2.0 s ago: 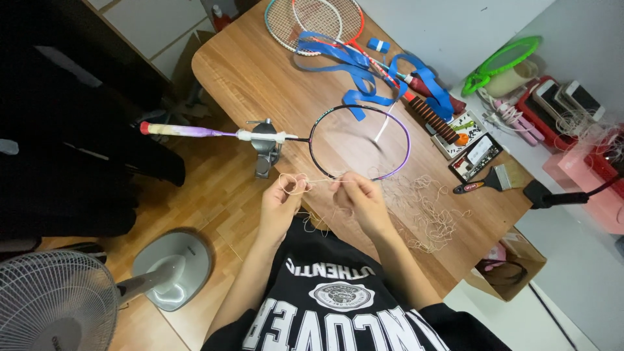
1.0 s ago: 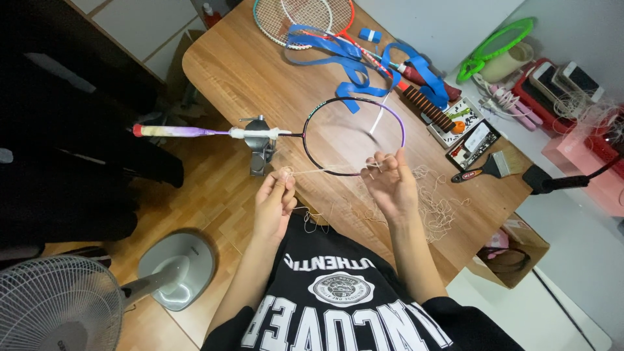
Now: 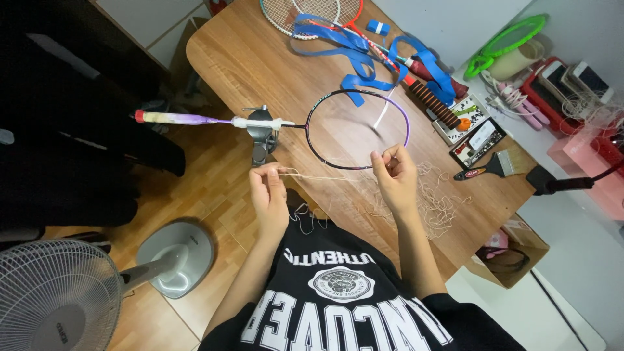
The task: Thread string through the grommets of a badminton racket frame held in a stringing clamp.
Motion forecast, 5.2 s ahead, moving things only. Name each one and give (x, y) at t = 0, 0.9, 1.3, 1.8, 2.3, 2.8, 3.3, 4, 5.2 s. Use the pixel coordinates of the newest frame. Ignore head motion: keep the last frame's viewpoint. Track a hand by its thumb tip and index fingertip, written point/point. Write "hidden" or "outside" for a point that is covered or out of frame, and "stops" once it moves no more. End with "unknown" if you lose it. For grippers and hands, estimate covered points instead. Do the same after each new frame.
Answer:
white racket string: (336, 179) (333, 182) (318, 190) (324, 192) (316, 186) (316, 191) (312, 194) (306, 192) (361, 199)
left hand: (273, 172)/(277, 172) (257, 167)/(267, 165) (282, 169)/(289, 175) (290, 172)/(296, 175) (289, 177)/(296, 182) (292, 180)/(300, 186) (300, 181)/(304, 184) (287, 179)/(289, 182) (162, 195)/(155, 196)
right hand: (375, 155)/(384, 163) (373, 164)/(374, 174) (331, 180)/(347, 172) (361, 153)/(365, 149) (325, 172)/(317, 178) (323, 178)/(326, 185) (320, 173)/(325, 181) (321, 184)/(322, 179) (547, 187)/(543, 190)

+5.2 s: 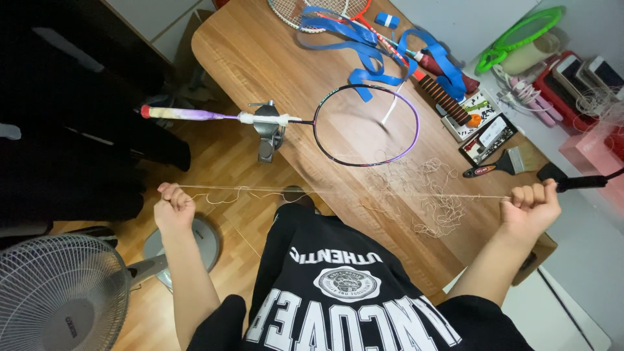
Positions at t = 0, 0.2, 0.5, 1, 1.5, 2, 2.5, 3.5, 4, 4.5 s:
white racket string: (366, 193) (384, 193) (383, 194) (375, 195) (391, 198) (385, 193) (393, 185) (394, 185) (394, 189) (389, 188)
left hand: (166, 188)/(159, 190) (145, 204)/(144, 206) (265, 194)/(275, 174) (294, 208)/(303, 212) (269, 212)/(275, 218) (268, 207)/(261, 204) (335, 173)/(349, 175) (302, 167)/(309, 163) (295, 173)/(296, 167) (304, 170)/(304, 162)
right hand: (556, 182)/(551, 186) (567, 178)/(559, 183) (370, 185)/(358, 182) (443, 147)/(438, 168) (519, 167)/(502, 174) (420, 165)/(414, 174) (351, 181)/(348, 177) (321, 193)/(334, 175) (315, 171)/(317, 160) (325, 169)/(322, 169)

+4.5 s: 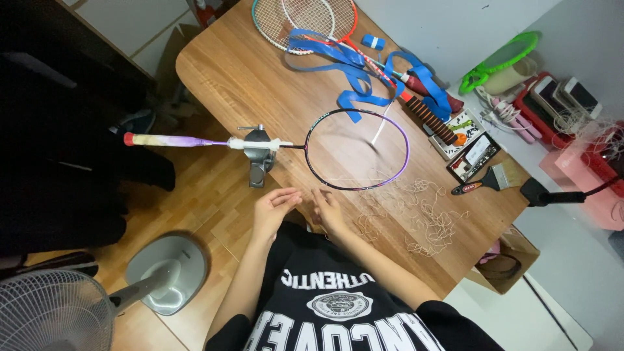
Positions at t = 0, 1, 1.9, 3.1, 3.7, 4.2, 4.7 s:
left hand: (295, 198)/(296, 189) (295, 193)/(294, 190) (309, 185)/(309, 180) stops
right hand: (316, 194)/(313, 193) (309, 204)/(314, 196) (337, 179)/(336, 195) stops

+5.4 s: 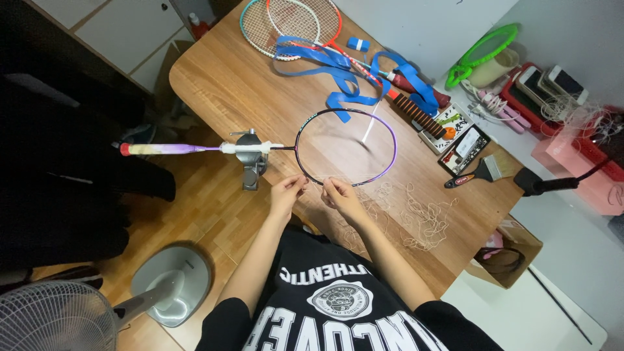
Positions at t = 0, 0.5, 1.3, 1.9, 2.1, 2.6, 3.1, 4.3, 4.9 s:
white racket string: (378, 210) (379, 210) (379, 210) (379, 210) (381, 209) (388, 205) (393, 207) stops
left hand: (302, 178)/(305, 176) (301, 178)/(304, 178) (302, 179)/(304, 179) (304, 176)/(297, 169) (304, 172)/(309, 166) (304, 148)/(307, 146) (378, 167)/(377, 165) stops
right hand: (325, 180)/(327, 194) (326, 181)/(328, 195) (326, 182)/(327, 195) (326, 182)/(328, 195) (326, 182)/(328, 195) (325, 181)/(326, 195) (321, 218)/(323, 214) stops

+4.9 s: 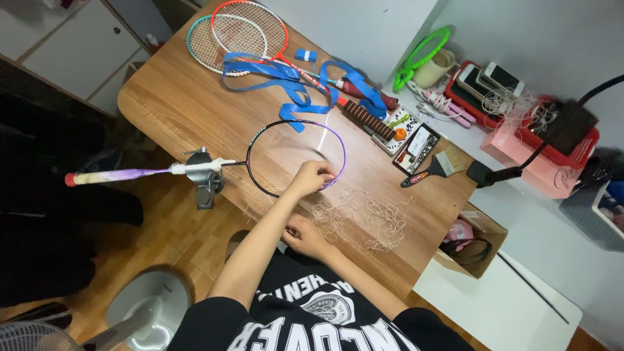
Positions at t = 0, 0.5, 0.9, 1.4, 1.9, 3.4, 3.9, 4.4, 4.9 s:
white racket string: (351, 213) (352, 211) (357, 213) (311, 219) (300, 220) (205, 237) (199, 252) (283, 215) (317, 217)
left hand: (333, 178)/(334, 174) (337, 183)/(343, 171) (333, 177)/(333, 177) (268, 223)/(270, 225) (116, 244)/(115, 247) (46, 290)/(47, 301) (39, 314)/(31, 320) (269, 223)/(271, 215) (331, 212)/(336, 213)
right hand: (280, 232)/(277, 223) (280, 238)/(278, 224) (297, 230)/(299, 218) (319, 202)/(329, 182) (320, 207)/(323, 215) (228, 285)/(215, 266) (356, 191)/(348, 190) (314, 205)/(310, 209) (334, 219)/(329, 224)

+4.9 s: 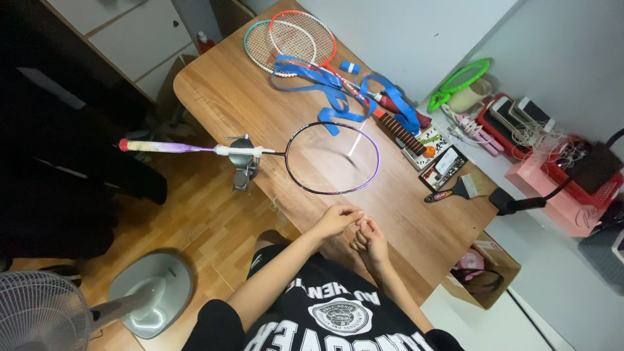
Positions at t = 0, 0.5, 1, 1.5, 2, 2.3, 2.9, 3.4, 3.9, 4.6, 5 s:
white racket string: (346, 216) (346, 219) (358, 237) (308, 259) (278, 216) (278, 212) (286, 228) (287, 212) (285, 233) (303, 232) (292, 227)
left hand: (360, 214)/(364, 216) (365, 209)/(367, 210) (337, 267)/(339, 262) (218, 257)/(213, 264) (267, 239)/(266, 242) (326, 228)/(330, 229) (197, 251)/(202, 242) (318, 228)/(323, 231) (206, 270)/(208, 270) (296, 247)/(295, 251) (205, 265)/(202, 270)
right hand: (364, 221)/(359, 224) (361, 222)/(357, 223) (382, 190)/(376, 194) (446, 235)/(443, 243) (385, 239)/(380, 242) (298, 261)/(291, 250) (372, 199)/(365, 199) (307, 258)/(307, 255) (382, 199)/(375, 202) (327, 228)/(320, 218) (405, 200)/(402, 210)

